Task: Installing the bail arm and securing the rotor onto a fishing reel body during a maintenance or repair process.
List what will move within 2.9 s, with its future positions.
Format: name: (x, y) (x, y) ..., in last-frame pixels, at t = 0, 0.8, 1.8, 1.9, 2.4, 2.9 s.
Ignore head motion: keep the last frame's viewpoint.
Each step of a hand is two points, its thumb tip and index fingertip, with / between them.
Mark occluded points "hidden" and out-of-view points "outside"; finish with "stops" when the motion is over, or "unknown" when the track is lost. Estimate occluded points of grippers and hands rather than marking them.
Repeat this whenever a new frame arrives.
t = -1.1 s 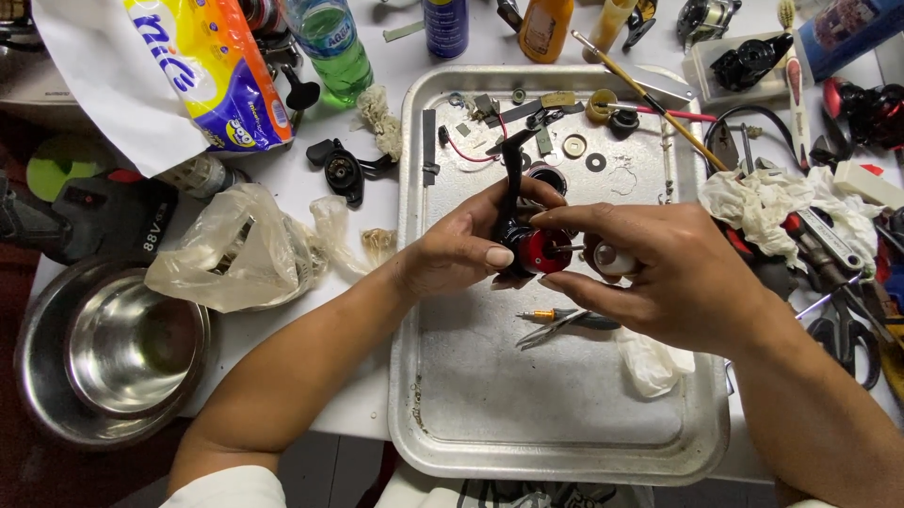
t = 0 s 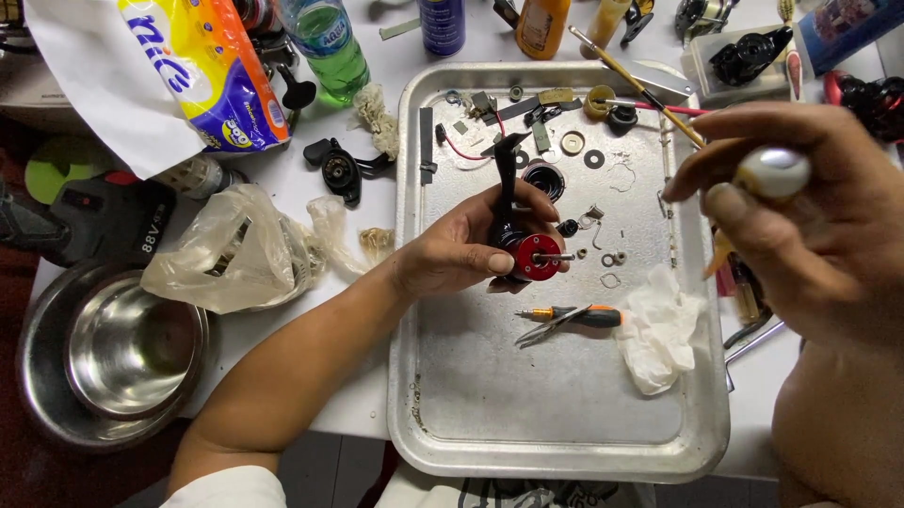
yellow-handled screwdriver: (756, 190) (771, 256) (605, 266) (612, 265) (614, 264) (602, 266)
left hand: (505, 264)/(547, 212) (511, 275)/(533, 237) (511, 274)/(542, 227) (511, 272)/(541, 225) (505, 259)/(548, 214) (506, 269)/(550, 215)
right hand: (720, 195)/(712, 123) (883, 254)/(795, 232) (528, 320)/(559, 256) (546, 335)/(555, 231) (554, 295)/(544, 227) (543, 299)/(534, 241)

